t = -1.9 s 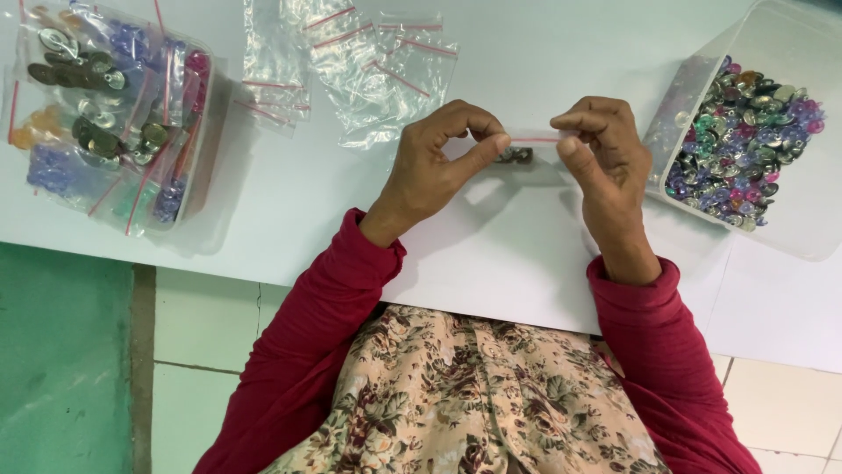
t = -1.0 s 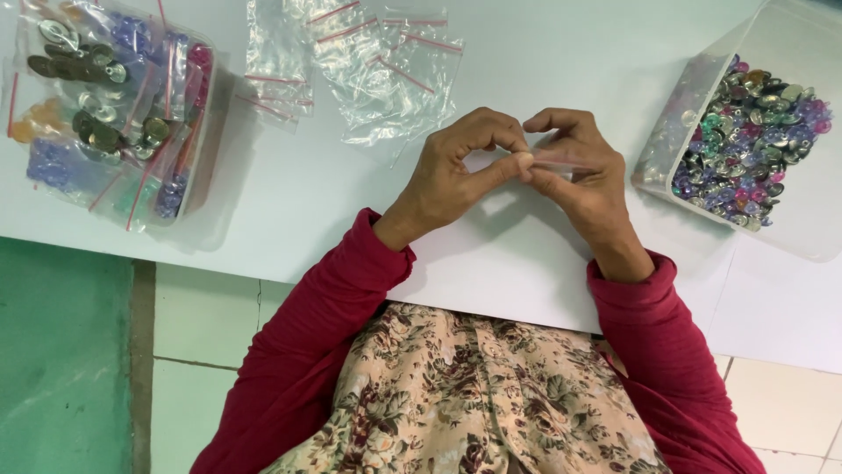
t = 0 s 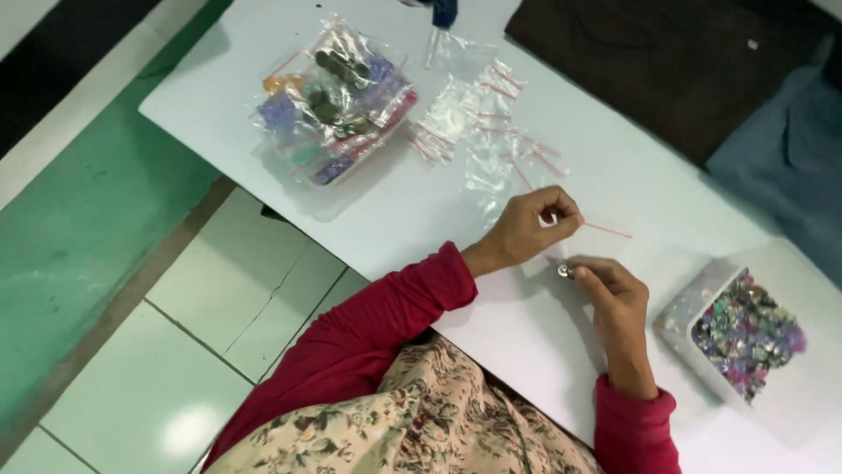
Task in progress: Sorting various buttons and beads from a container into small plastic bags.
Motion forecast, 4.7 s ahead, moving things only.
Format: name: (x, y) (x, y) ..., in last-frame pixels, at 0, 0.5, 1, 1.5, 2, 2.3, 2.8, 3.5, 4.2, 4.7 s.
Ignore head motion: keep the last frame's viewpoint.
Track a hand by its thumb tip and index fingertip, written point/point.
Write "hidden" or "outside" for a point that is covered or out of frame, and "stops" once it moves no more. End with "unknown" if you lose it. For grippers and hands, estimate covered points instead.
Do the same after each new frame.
small zip bag of silver metal buttons: (583, 250) (499, 214) (323, 121) (323, 116) (329, 109) stops
left hand: (578, 222)/(575, 219) (464, 198)/(459, 202) (281, 104)/(277, 112) (268, 102)/(253, 80) (415, 118)/(414, 78) (703, 259)/(729, 215) (687, 334)/(711, 291) (749, 282)/(766, 297) (711, 298)/(716, 303) (714, 306)/(711, 302)
right hand: (572, 266)/(569, 263) (506, 234)/(511, 208) (341, 144)/(348, 107) (360, 150)/(356, 129) (540, 208)/(544, 187) (769, 294)/(787, 276) (711, 376)/(756, 321) (809, 340)/(804, 319) (747, 340)/(746, 314) (742, 336)/(739, 316)

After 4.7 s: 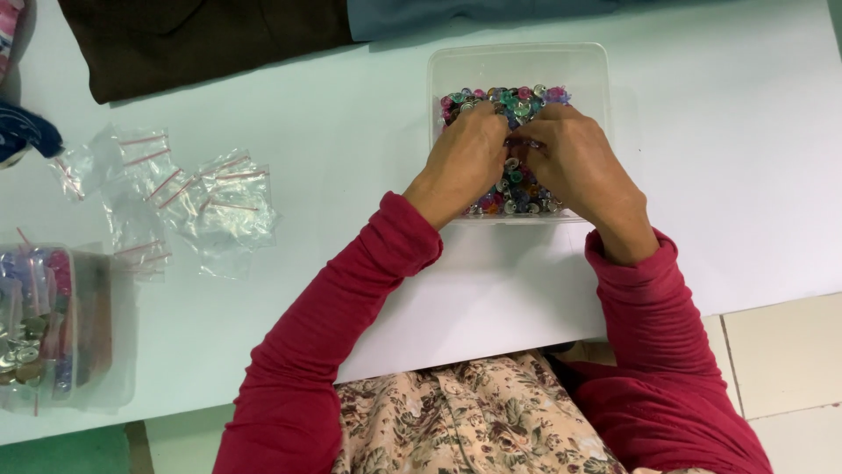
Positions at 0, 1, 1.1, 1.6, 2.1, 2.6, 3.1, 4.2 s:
translucent purple button: hidden (370, 222) (359, 220) (343, 210) (327, 201) stops
left hand: (497, 144)/(493, 143) (358, 238)/(354, 224) (347, 235)/(343, 221) (354, 204)/(354, 185) (466, 191)/(465, 183) (465, 188)/(470, 182) (434, 188)/(424, 175) (338, 205)/(332, 200)
right hand: (530, 155)/(514, 139) (375, 238)/(365, 234) (370, 234)/(357, 231) (404, 207)/(391, 203) (494, 192)/(497, 192) (512, 191)/(510, 193) (450, 150)/(444, 135) (374, 240)/(354, 239)

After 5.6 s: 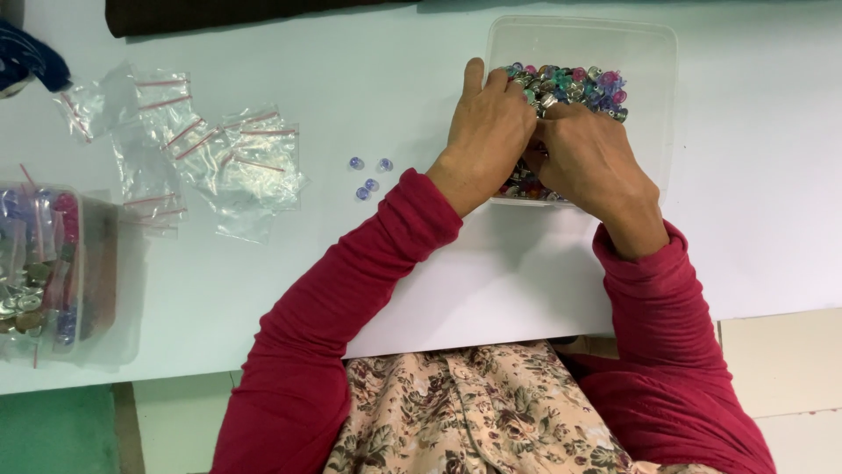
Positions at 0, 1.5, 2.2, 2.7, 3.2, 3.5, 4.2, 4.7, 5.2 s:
translucent purple button: hidden hidden hidden hidden hidden (472, 140) (365, 212) hidden hidden
translucent purple button: hidden hidden hidden hidden hidden (461, 150) (348, 212) (354, 211) (359, 210)
left hand: (503, 125)/(506, 134) (349, 194)/(343, 179) (482, 148)/(499, 153) (512, 130)/(512, 134) (510, 109)/(519, 112) (456, 149)/(447, 147) (351, 215)/(340, 204) (414, 172)/(411, 160) (539, 112)/(544, 111)
right hand: (536, 147)/(554, 155) (377, 192)/(372, 183) (542, 135)/(530, 126) (557, 140)/(552, 149) (568, 125)/(552, 121) (486, 141)/(489, 125) (375, 208)/(372, 197) (496, 149)/(486, 137) (593, 105)/(577, 90)

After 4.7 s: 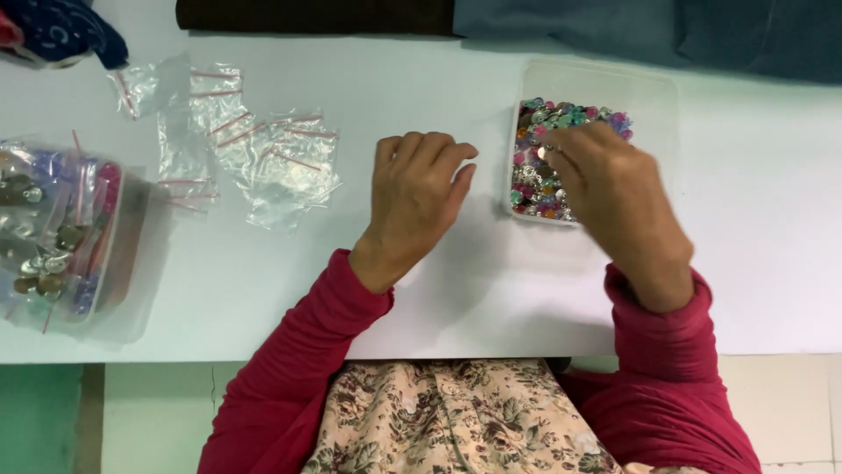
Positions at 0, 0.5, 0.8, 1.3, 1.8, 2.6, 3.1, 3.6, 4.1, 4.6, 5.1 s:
clear zip bag with red seal: (258, 165) (258, 165) (258, 165) (258, 165) (258, 165) (258, 165) (258, 165) (285, 183) (256, 159) (291, 215) (350, 189)
translucent purple button: (400, 185) (400, 185) (400, 185) (400, 185) (396, 187) (388, 192) (381, 197) (374, 203) stops
translucent purple button: (400, 192) (400, 192) (400, 192) (400, 192) (395, 195) (388, 200) (381, 205) (374, 211) stops
left hand: (470, 167)/(471, 155) (571, 135)/(576, 134) (568, 133)/(568, 143) (574, 145)/(579, 149) (497, 186)/(512, 172) (396, 208)/(386, 163) (349, 208)/(341, 182) (270, 201)/(257, 189) (243, 201)/(244, 200) (220, 220)/(234, 215) (334, 194)/(334, 194)
right hand: (549, 154)/(541, 142) (623, 132)/(609, 118) (620, 147)/(597, 136) (627, 150)/(602, 144) (529, 181)/(509, 168) (428, 198)/(416, 181) (399, 198)/(384, 191) (304, 192)/(309, 169) (285, 175)/(252, 130) (304, 199)/(294, 187) (364, 190)/(334, 155)

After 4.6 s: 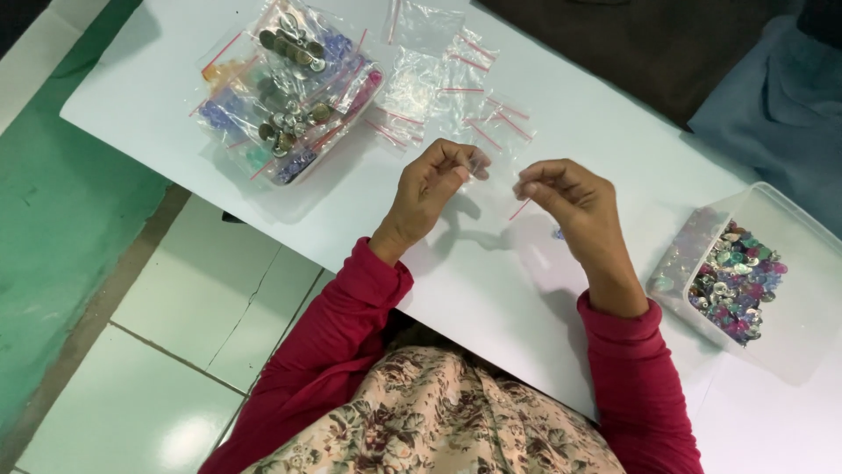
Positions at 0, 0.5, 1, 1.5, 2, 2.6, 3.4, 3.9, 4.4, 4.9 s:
clear zip bag with red seal: (497, 195) (572, 203) (593, 198) (583, 204) (580, 211) (591, 196) (573, 195) (567, 206) (567, 205) (581, 162)
translucent purple button: (588, 216) (588, 216) (588, 216) (588, 216) (588, 216) (588, 216) (588, 216) (597, 218) (618, 209) hidden
left hand: (465, 170)/(470, 171) (570, 201)/(569, 202) (600, 198)/(595, 196) (592, 201)/(586, 200) (594, 206)/(574, 201) (609, 229)/(625, 158) (584, 228)/(603, 177) (584, 235)/(598, 188) (587, 236)/(601, 190) (600, 193)/(610, 135)
right hand: (524, 189)/(522, 176) (592, 211)/(598, 172) (644, 200)/(657, 174) (601, 201)/(604, 195) (593, 207)/(596, 208) (594, 210)/(598, 219) (648, 215)/(645, 200) (596, 225)/(599, 211) (618, 216)/(619, 200) (621, 204)/(608, 188)

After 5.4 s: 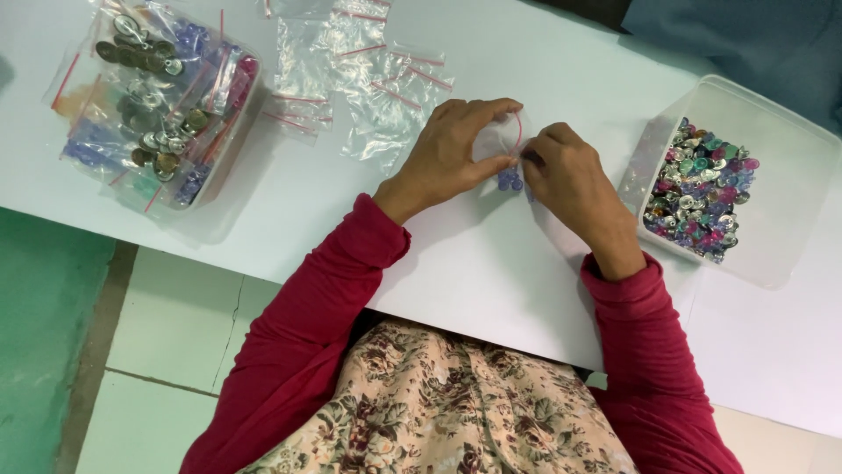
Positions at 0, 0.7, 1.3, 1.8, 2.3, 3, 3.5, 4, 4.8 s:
clear zip bag with red seal: (499, 136) (503, 134) (498, 129) (501, 144) (504, 140) (501, 130) (505, 153) (478, 82) (497, 117)
left hand: (512, 164)/(517, 104) (528, 163)/(529, 100) (521, 154)/(518, 95) (519, 169)/(521, 113) (523, 171)/(527, 111) (523, 157)/(522, 102) (525, 181)/(531, 132) (500, 104)/(487, 48) (521, 145)/(516, 83)
right hand: (526, 161)/(528, 151) (557, 130)/(548, 114) (514, 163)/(524, 173) (539, 151)/(538, 147) (541, 137)/(535, 128) (528, 193)/(519, 194) (546, 173)/(529, 163) (517, 177)/(517, 148) (494, 194)/(482, 183)

